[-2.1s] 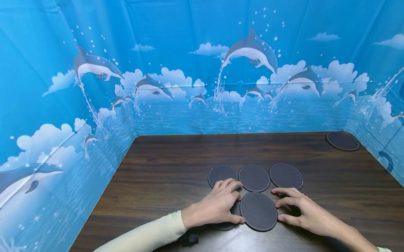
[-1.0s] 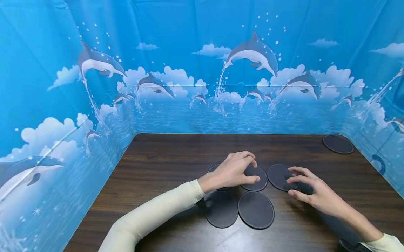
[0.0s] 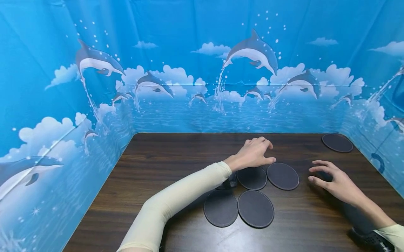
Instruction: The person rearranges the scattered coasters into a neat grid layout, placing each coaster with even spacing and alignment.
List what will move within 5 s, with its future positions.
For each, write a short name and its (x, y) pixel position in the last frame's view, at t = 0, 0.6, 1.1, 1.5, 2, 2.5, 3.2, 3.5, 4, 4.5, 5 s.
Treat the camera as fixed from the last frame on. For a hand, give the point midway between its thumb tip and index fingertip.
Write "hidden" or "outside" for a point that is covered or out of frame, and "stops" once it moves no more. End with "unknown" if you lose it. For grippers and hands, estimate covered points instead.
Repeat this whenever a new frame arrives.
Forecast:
round black leather coaster: (337, 143) (337, 143) (337, 143) (337, 143) (337, 143) (333, 142) (331, 141) (330, 141) (325, 145) (320, 149) (316, 152)
left hand: (269, 154) (286, 149) (293, 143) (292, 141) (291, 143) (291, 143) (291, 144) (290, 144) (291, 145) (292, 148) (296, 151)
right hand: (304, 175) (338, 154) (340, 156) (335, 153) (335, 153) (335, 149) (332, 143) (332, 143) (325, 147) (320, 150) (316, 153)

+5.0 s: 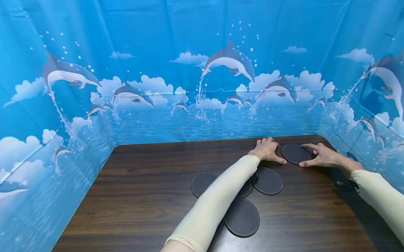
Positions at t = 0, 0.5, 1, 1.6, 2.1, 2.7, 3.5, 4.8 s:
round black leather coaster: (296, 154) (294, 155) (294, 155) (295, 156) (293, 155) (297, 158) (282, 182) (282, 216)
left hand: (278, 154) (280, 154) (280, 155) (281, 156) (279, 154) (279, 157) (262, 184) (259, 218)
right hand: (297, 155) (295, 155) (293, 156) (295, 156) (293, 156) (296, 159) (283, 184) (282, 215)

